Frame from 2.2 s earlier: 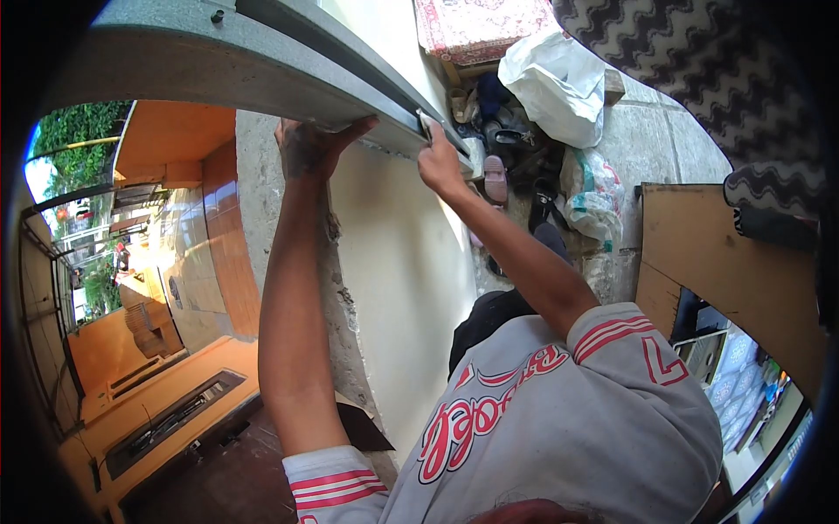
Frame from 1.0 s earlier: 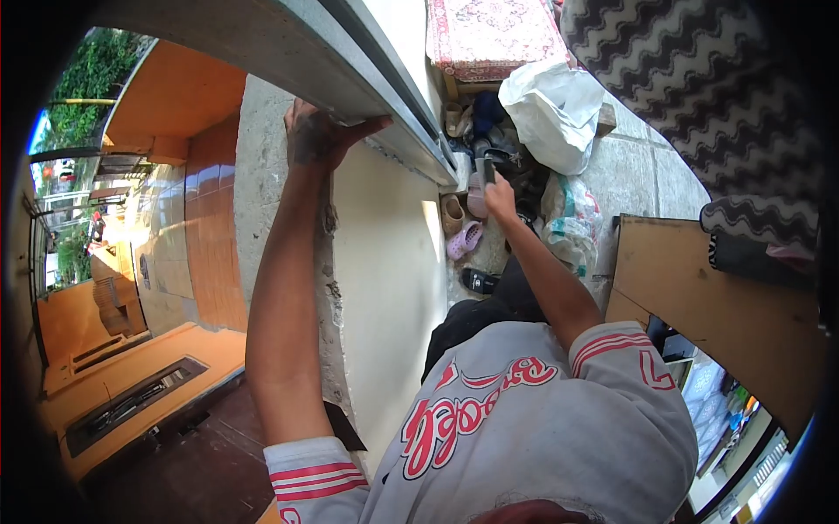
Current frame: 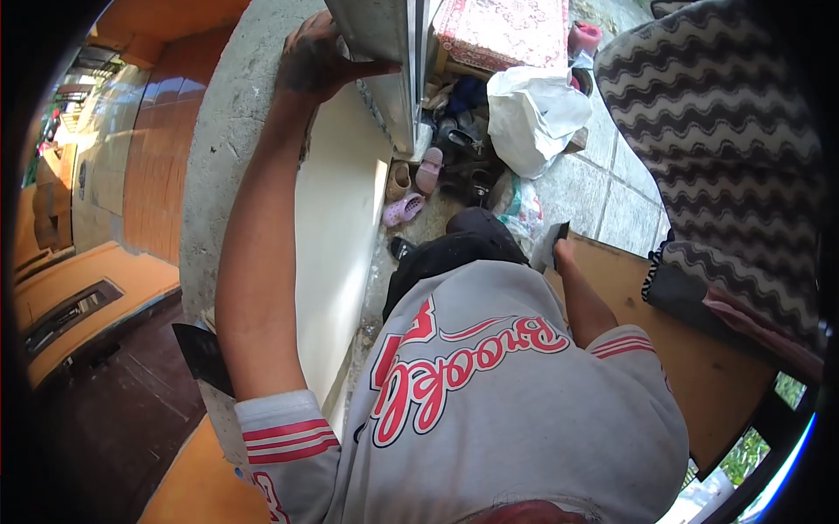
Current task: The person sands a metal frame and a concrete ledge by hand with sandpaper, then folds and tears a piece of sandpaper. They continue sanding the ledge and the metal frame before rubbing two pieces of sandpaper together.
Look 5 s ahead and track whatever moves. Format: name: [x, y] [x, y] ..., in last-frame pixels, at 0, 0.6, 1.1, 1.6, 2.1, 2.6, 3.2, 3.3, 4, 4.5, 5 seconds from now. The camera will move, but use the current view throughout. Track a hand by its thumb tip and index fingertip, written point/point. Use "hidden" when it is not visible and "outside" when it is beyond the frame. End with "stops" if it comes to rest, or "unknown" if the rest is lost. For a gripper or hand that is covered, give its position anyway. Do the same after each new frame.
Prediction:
folded piece of worn black sandpaper: [553, 242] [585, 187] [582, 248] [592, 238] [603, 229] [615, 219] [590, 158] [576, 133] [488, 28] [426, 47] [398, 60]
left hand: [390, 70]/[366, 24] [357, 81]/[331, 66] [358, 68]/[316, 47] [398, 69]/[371, 25] unknown
right hand: [558, 243]/[555, 242] [588, 190]/[585, 187] [585, 252]/[583, 247] [594, 242]/[594, 236] unknown

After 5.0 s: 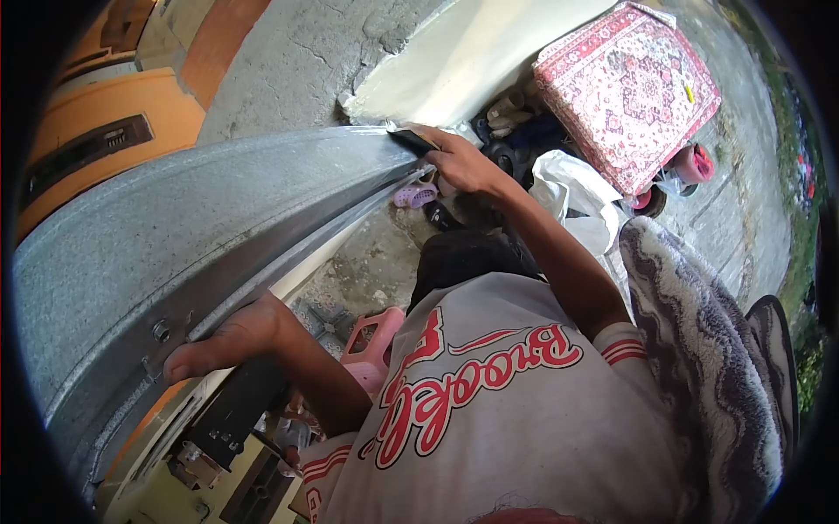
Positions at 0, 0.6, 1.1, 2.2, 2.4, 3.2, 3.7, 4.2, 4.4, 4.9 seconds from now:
folded piece of worn black sandpaper: [412, 140] [409, 142] [395, 147] [423, 145] [428, 144] [441, 192] hidden hidden hidden hidden
left hand: [171, 373]/[119, 317] [166, 361]/[138, 296] [169, 341]/[140, 309] [195, 320]/[139, 290] [187, 312]/[123, 292] [224, 259]/[201, 248] stops
right hand: [429, 157]/[408, 130] [414, 172]/[397, 125] [413, 185]/[373, 123] [422, 176]/[393, 137] [422, 162]/[418, 159] [435, 189]/[428, 175] [406, 155]/[417, 138] [411, 159]/[422, 143] [407, 160]/[419, 145] [412, 168]/[423, 155]

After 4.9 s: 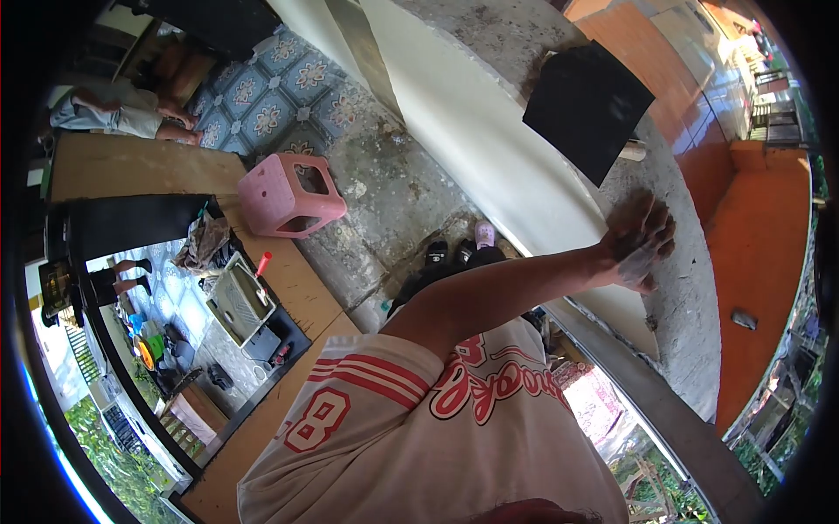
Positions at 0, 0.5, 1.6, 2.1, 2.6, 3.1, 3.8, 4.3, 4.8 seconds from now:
folded piece of worn black sandpaper: hidden hidden [471, 372] [505, 376] [514, 368] [505, 370] [507, 366] stops
left hand: [652, 284]/[670, 236] [650, 284]/[671, 240] [643, 294]/[671, 254] [645, 289]/[673, 250] [633, 299]/[671, 249] stops
right hand: [588, 345]/[587, 341] [571, 330]/[571, 327] [474, 372]/[482, 373] [504, 375]/[513, 374] [513, 367]/[516, 365] [503, 370]/[508, 367] stops

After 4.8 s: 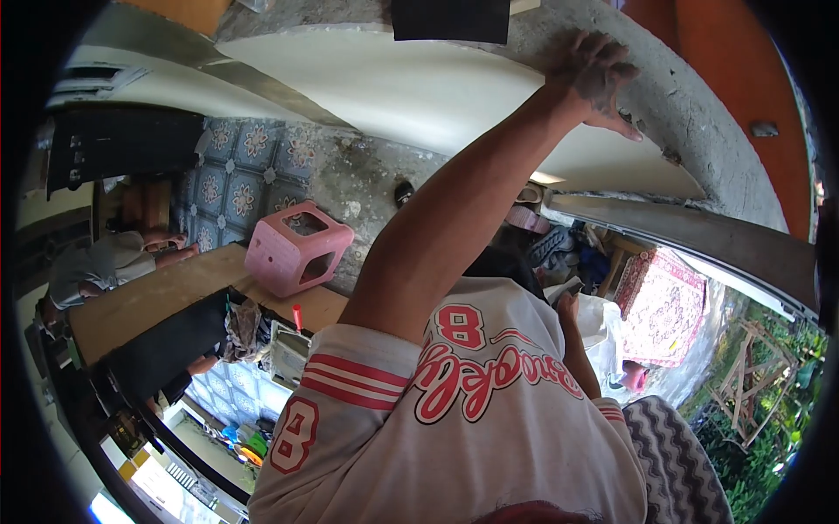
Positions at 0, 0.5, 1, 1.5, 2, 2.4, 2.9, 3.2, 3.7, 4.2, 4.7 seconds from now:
folded piece of worn black sandpaper: [562, 290] [563, 291] [569, 281] [668, 205] [598, 138] [425, 93] [275, 99] [277, 106] [292, 98] [311, 86] [273, 91]
left hand: [632, 139]/[637, 68] [631, 140]/[636, 68] [630, 139]/[638, 70] [629, 137]/[640, 72] [517, 159]/[514, 120] [386, 104]/[398, 88] [265, 111]/[275, 103] [266, 113]/[281, 109] [276, 109]/[303, 104] [296, 98]/[314, 93] [280, 106]/[283, 110]
right hand: [564, 291]/[567, 286] [566, 293]/[567, 291] [572, 280]/[574, 273] [656, 203]/[685, 187] [583, 157]/[602, 118] [435, 106]/[424, 76] outside outside outside outside outside

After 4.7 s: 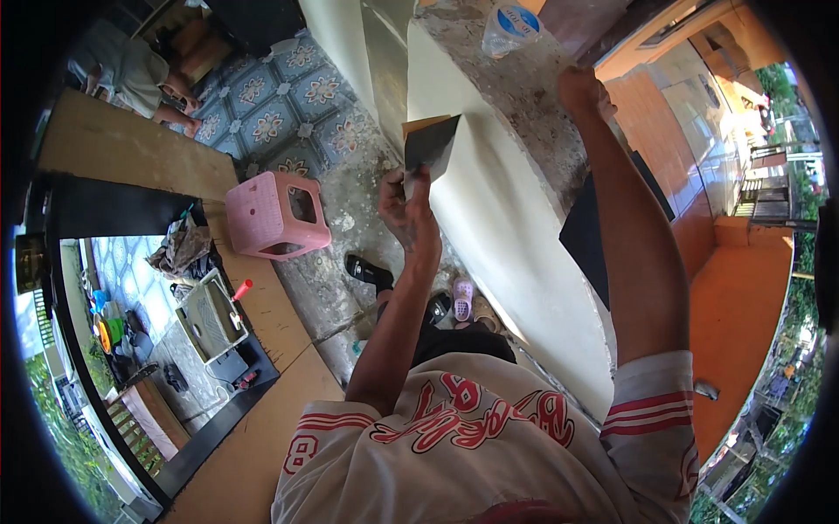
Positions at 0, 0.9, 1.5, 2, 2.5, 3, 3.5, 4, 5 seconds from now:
folded piece of worn black sandpaper: [430, 147] [430, 164] [448, 155] [460, 160] [467, 181] [446, 161] [529, 164] [521, 144] [503, 112]
left hand: [424, 169]/[420, 171] [413, 177]/[414, 180] [422, 182]/[440, 175] [424, 189]/[436, 180] [463, 194]/[465, 183] [455, 171]/[451, 161] [524, 204]/[531, 153] [525, 180]/[526, 131] [522, 147]/[506, 96]

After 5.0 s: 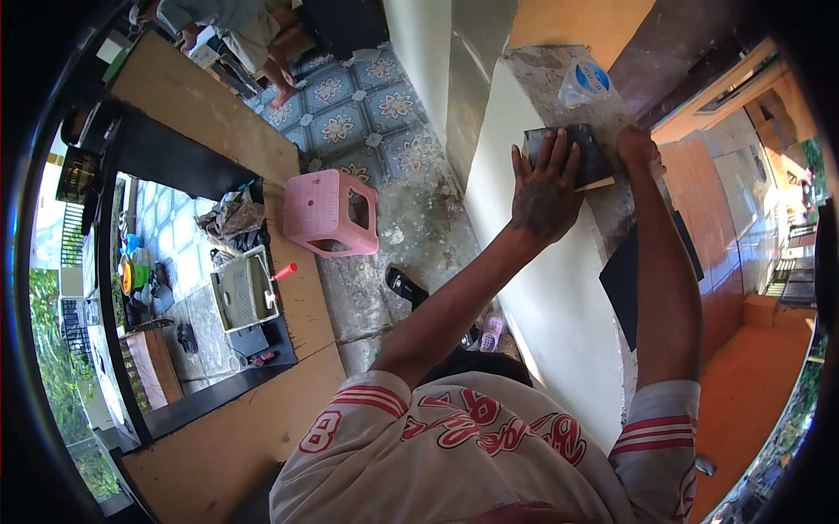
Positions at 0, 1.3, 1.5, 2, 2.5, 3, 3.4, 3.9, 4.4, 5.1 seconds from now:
folded piece of worn black sandpaper: [569, 157] [575, 184] [547, 151] [519, 171] [573, 139] [569, 151] [574, 164] [515, 154] [558, 157] [561, 171]
left hand: [581, 192]/[574, 144] [579, 216]/[568, 173] [564, 171]/[541, 137] [526, 163]/[531, 168] [581, 183]/[563, 132] [576, 181]/[572, 134] [575, 190]/[579, 152] [520, 175]/[517, 159] [557, 182]/[573, 150] [570, 205]/[572, 160]

